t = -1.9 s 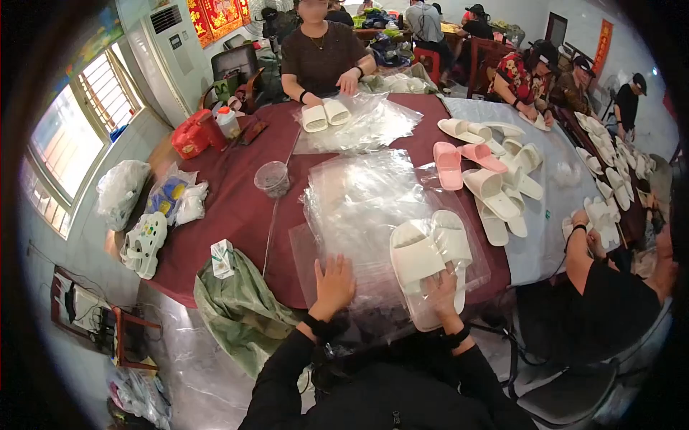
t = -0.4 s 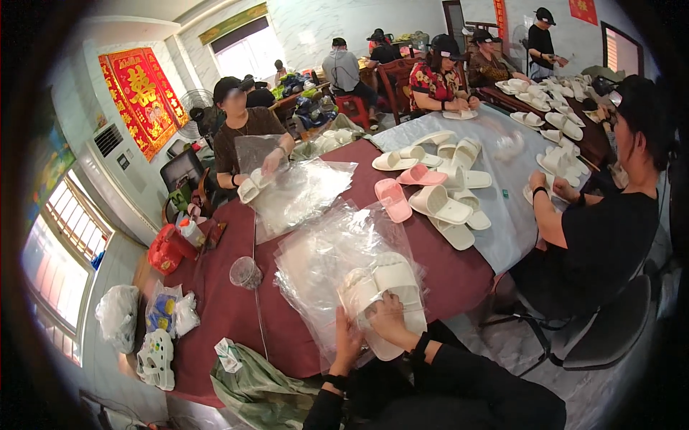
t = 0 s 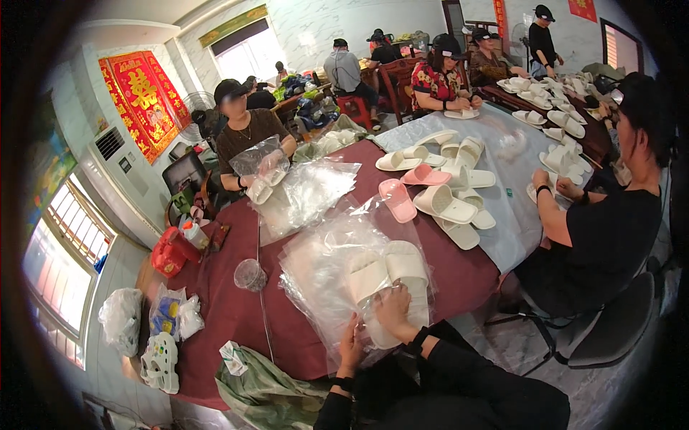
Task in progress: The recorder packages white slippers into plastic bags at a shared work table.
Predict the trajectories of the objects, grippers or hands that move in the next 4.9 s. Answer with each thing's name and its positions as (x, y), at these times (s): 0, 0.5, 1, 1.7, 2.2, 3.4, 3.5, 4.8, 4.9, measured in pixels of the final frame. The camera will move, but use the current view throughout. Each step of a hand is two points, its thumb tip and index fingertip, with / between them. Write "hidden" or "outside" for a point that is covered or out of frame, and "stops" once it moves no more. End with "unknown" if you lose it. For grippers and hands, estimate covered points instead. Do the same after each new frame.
pair of white slippers: (390, 290) (390, 295) (379, 298) (386, 294) (391, 297) (393, 288) (394, 289) (397, 305) (396, 306)
clear plastic bag: (388, 279) (389, 284) (381, 293) (384, 292) (388, 292) (390, 285) (391, 286) (394, 294) (393, 296)
left hand: (360, 329)/(355, 316) (364, 333)/(359, 320) (355, 331)/(351, 320) (378, 327)/(360, 311) (370, 325)/(365, 314) (389, 329)/(374, 313) (386, 328)/(374, 314) (367, 333)/(361, 327) (365, 333)/(360, 326)
right hand: (377, 297)/(384, 292) (371, 304)/(383, 297) (398, 330)/(399, 300) (409, 345)/(401, 311) (421, 337)/(412, 307) (433, 268)/(430, 268) (433, 269)/(430, 271) (419, 352)/(424, 308) (420, 357)/(419, 311)

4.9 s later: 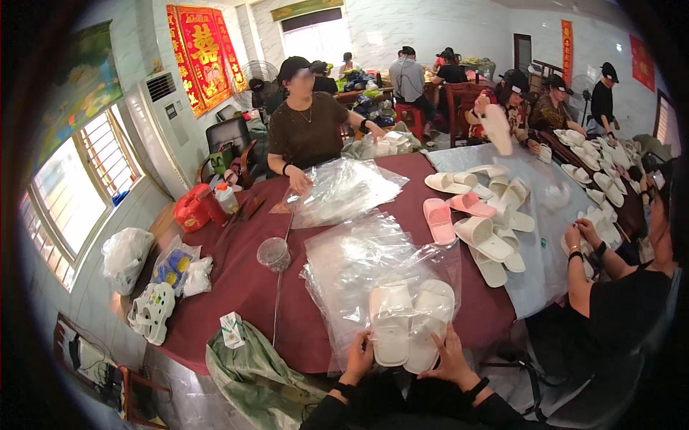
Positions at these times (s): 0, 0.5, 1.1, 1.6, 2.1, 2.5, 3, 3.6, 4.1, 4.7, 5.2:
pair of white slippers: (411, 322) (410, 320) (411, 305) (408, 308) (385, 275) (337, 334) (254, 372) (262, 375) (293, 380) (257, 398) hidden
clear plastic bag: (411, 312) (411, 308) (409, 298) (409, 301) (382, 274) (334, 329) (251, 372) (266, 378) (299, 377) (254, 398) hidden
left hand: (373, 341)/(370, 332) (372, 343)/(373, 331) (376, 332)/(376, 331) (369, 314)/(367, 312) (311, 256)/(310, 264) (223, 295)/(222, 308) (177, 339)/(176, 338) (287, 410)/(286, 406) (299, 403)/(268, 406) outside (251, 401)/(233, 397)
right hand: (419, 377)/(433, 333) (417, 372)/(432, 342) (425, 351)/(441, 329) (445, 323)/(452, 320) (451, 239)/(453, 254) (422, 300)/(429, 318) (340, 392)/(341, 395) (302, 422)/(292, 389) (326, 389)/(326, 381) (283, 412)/(273, 391) (357, 349)/(352, 330)

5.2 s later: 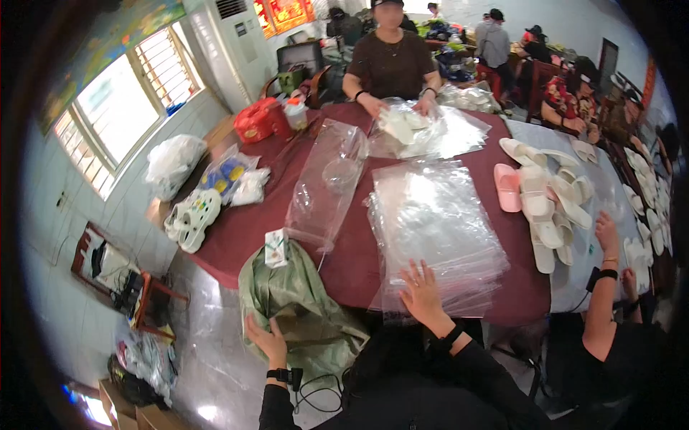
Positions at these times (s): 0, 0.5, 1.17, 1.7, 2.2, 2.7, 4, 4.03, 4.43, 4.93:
empty clear plastic bag: (326, 185) (364, 172) (444, 217) (453, 214) (452, 219) (451, 223) hidden hidden hidden hidden
stack of clear plastic bags: (433, 234) (433, 234) (433, 234) (433, 234) (433, 234) (433, 234) (443, 238) (451, 238) (448, 233) (437, 237)
green woven sack: (299, 312) (306, 295) stops
left hand: (273, 324)/(255, 317) (333, 219)/(328, 209) (432, 256)/(431, 257) (441, 249)/(445, 239) unknown
right hand: (399, 292)/(401, 271) (399, 284)/(407, 264) (400, 286)/(407, 269) (403, 286)/(408, 277) (398, 299)/(398, 291) (419, 275)/(429, 263) (475, 233)/(486, 231) (482, 233)/(487, 235) (467, 251)/(467, 230) (480, 242)/(490, 219)

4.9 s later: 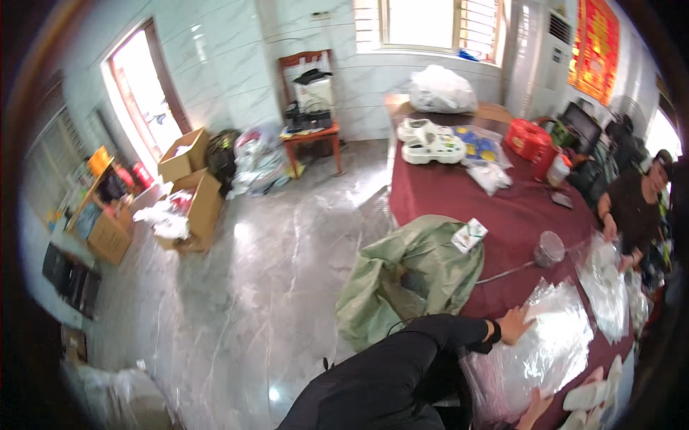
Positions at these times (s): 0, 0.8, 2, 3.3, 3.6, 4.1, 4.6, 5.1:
small clear plastic tub: (549, 249) (549, 249) (540, 246) (563, 288) stops
pair of white slippers: (575, 427) (575, 427) (575, 427) (575, 427) (575, 427) (568, 429) (588, 411) (596, 399)
left hand: (511, 337)/(536, 316) (495, 370)/(510, 352) (537, 254)/(540, 250) (502, 356)/(517, 344) (489, 364)/(505, 349) stops
right hand: (540, 391)/(558, 386) (500, 382)/(522, 376) (496, 375)/(512, 371) (497, 369)/(514, 366) (503, 370)/(516, 367) outside (576, 425)/(576, 420) outside/(576, 427)

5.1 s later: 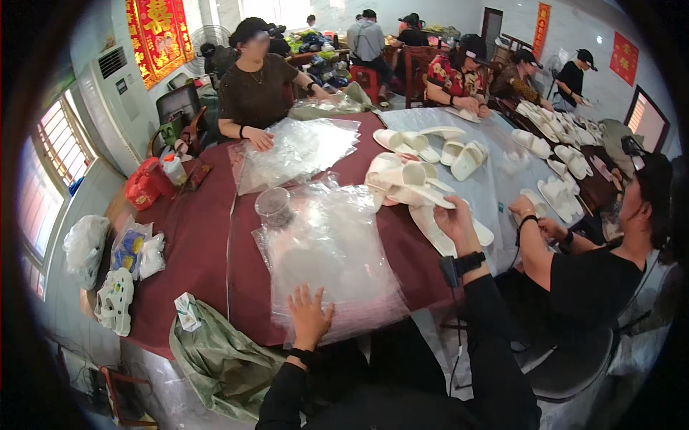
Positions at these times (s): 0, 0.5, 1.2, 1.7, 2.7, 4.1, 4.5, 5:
pair of white slippers: (409, 183) (378, 212) (346, 269) (343, 273) (375, 344) (375, 344) (384, 343) (391, 344)
right hand: (446, 195)/(440, 196) (431, 230)/(410, 221) (383, 280)/(386, 266) (344, 287)/(338, 277) (401, 370)/(379, 349) (400, 360)/(382, 341) (406, 360)/(391, 343) (411, 362)/(394, 343)

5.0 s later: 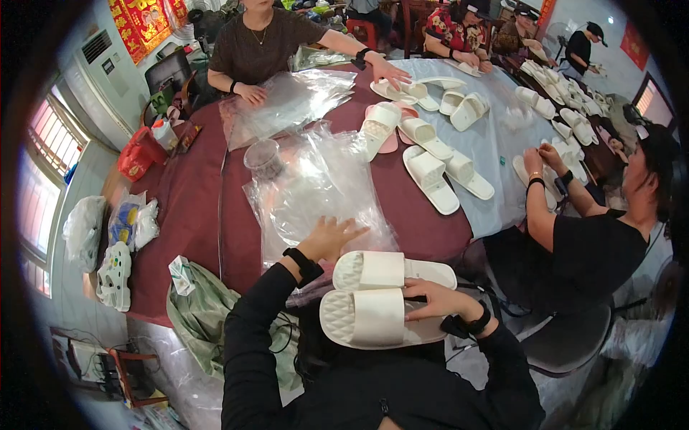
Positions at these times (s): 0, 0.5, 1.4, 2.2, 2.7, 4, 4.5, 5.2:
pair of white slippers: (385, 299) (385, 298) (368, 289) (399, 241) (387, 251) (394, 236) (397, 226) (397, 216)
clear plastic bag: (325, 199) (325, 204) (324, 200) (330, 190) (341, 193) (362, 197) (394, 205) (394, 203)
left hand: (345, 257)/(368, 226) (334, 258)/(360, 231) (321, 228)/(328, 220) (334, 216)/(336, 196) (343, 218)/(346, 195) (366, 243)/(380, 217) (388, 277)/(414, 259) (357, 276)/(364, 253)
right hand: (406, 320)/(389, 298) (403, 322)/(389, 302) (390, 316)/(375, 293) (388, 265)/(398, 252) (374, 281)/(380, 267) (365, 261)/(369, 251) (378, 262)/(381, 241) (382, 233)/(395, 226)

